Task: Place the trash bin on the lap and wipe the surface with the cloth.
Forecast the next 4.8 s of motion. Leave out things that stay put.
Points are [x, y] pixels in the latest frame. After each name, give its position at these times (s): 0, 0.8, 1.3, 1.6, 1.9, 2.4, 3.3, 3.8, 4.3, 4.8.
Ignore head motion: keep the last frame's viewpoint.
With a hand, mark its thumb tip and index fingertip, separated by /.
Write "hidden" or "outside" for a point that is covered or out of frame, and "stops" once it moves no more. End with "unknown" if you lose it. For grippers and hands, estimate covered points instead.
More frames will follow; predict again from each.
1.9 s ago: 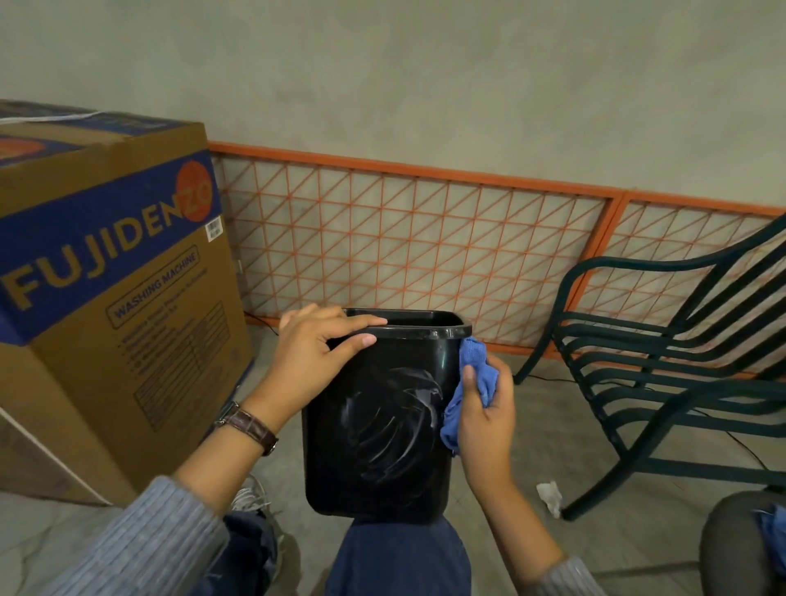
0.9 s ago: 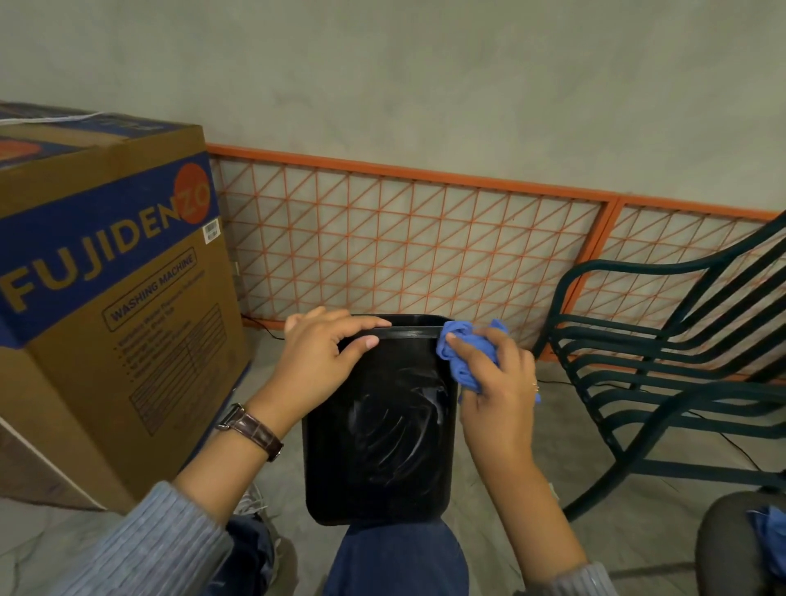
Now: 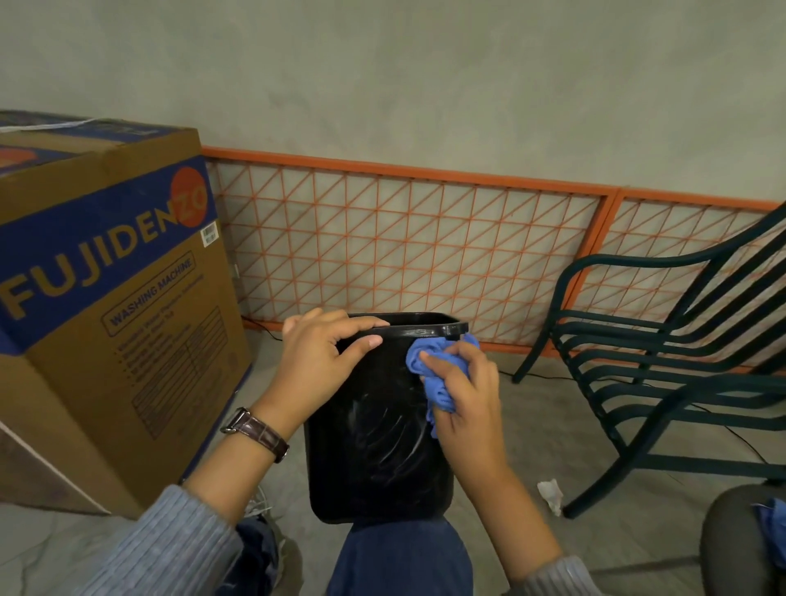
blue cleaning cloth: [436, 369] [426, 384] [438, 367] [424, 374] [408, 387] [417, 362] [459, 394] [453, 415] [436, 430] [434, 433]
right hand: [431, 380]/[423, 351] [423, 397]/[417, 373] [430, 375]/[430, 355] [416, 382]/[414, 362] [399, 395]/[396, 376] [408, 367]/[411, 348] [458, 369]/[459, 368] [448, 396]/[453, 396] [429, 440]/[431, 419] [426, 431]/[429, 420]

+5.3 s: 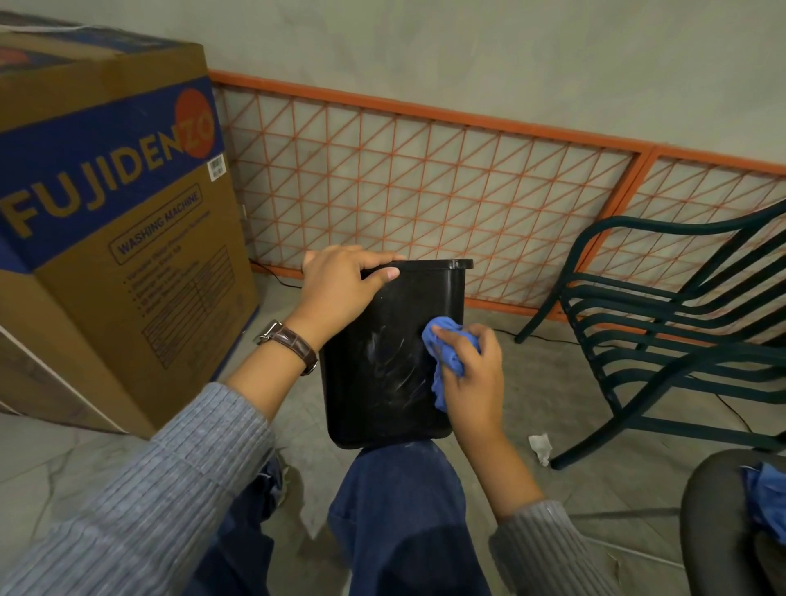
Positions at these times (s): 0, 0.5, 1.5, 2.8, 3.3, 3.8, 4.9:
blue cleaning cloth: [447, 349] [439, 330] [415, 345] [423, 352] [471, 376] [449, 402] [423, 422]
left hand: [395, 261]/[399, 244] [391, 261]/[395, 246] [391, 262]/[399, 246] [384, 263]/[392, 248] [373, 264]/[376, 250] stops
right hand: [444, 352]/[437, 325] [431, 337]/[426, 310] [409, 356]/[398, 328] [422, 360]/[405, 344] [467, 379]/[458, 362] [453, 408]/[432, 394] [422, 428]/[405, 422]

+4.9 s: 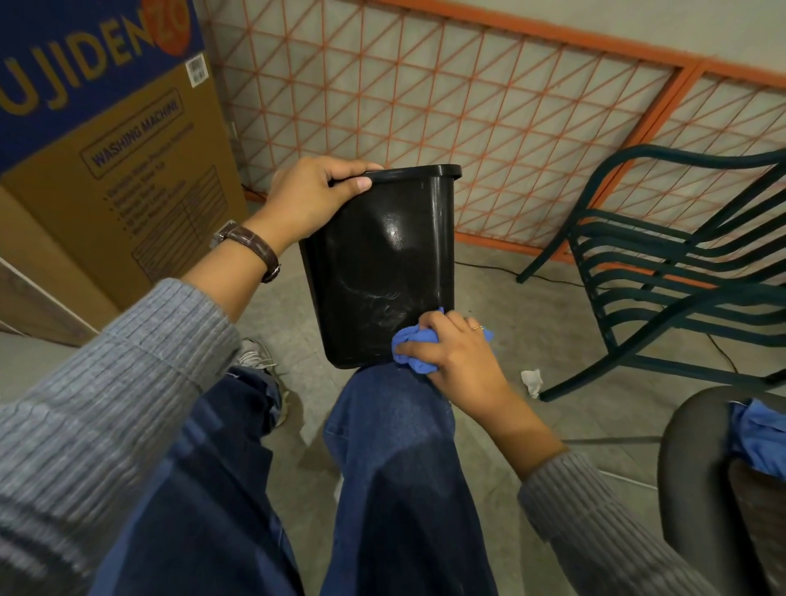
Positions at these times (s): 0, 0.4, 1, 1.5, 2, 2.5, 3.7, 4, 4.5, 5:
black plastic trash bin: [381, 265] [384, 267] [385, 267] [378, 269] [362, 260] [369, 239] [356, 265] [354, 267] [347, 258] [363, 259]
blue cleaning cloth: [418, 348] [420, 328] [429, 288] [404, 284] [380, 282] [377, 275] [442, 228] [405, 209] [384, 277] [426, 333]
left hand: [366, 177]/[376, 160] [374, 173]/[384, 156] [377, 171]/[386, 155] [391, 172]/[396, 156] [382, 170]/[385, 154] [374, 171]/[382, 154] [391, 169]/[401, 149] [376, 165]/[386, 151] [341, 174]/[350, 157] [353, 175]/[361, 156]
right hand: [417, 353]/[400, 347] [423, 337]/[419, 323] [427, 286]/[426, 268] [397, 278]/[400, 264] [373, 284]/[371, 263] [371, 283]/[363, 252] [433, 223]/[438, 207] [396, 212]/[388, 194] [377, 284]/[365, 277] [411, 352]/[408, 344]

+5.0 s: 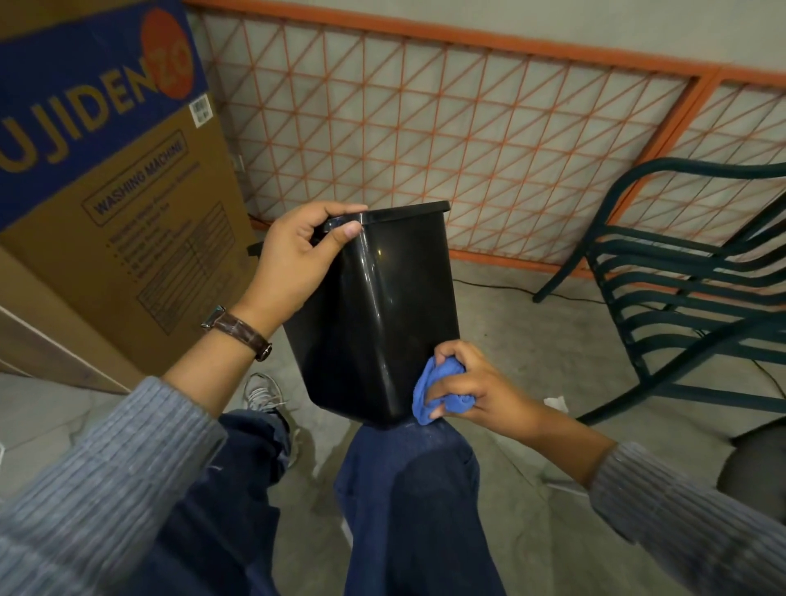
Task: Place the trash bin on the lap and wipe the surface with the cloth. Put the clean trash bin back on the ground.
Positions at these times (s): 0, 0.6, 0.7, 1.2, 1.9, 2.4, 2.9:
black plastic trash bin: [368, 315] [375, 312] [376, 311] [374, 337] [350, 274] [365, 320] [375, 341]
blue cleaning cloth: [441, 387] [480, 367] [490, 363] [522, 338] [452, 313] [453, 344] [456, 380]
left hand: [354, 225]/[362, 204] [358, 225]/[364, 203] [363, 228]/[369, 203] [385, 302]/[382, 212] [380, 323]/[394, 277] [388, 357]/[399, 327] [397, 384]/[406, 361]
right hand: [426, 410]/[422, 399] [471, 389]/[467, 378] [483, 380]/[479, 372] [513, 348]/[513, 337] [447, 311]/[451, 307] [454, 349]/[452, 346] [454, 382]/[454, 377]

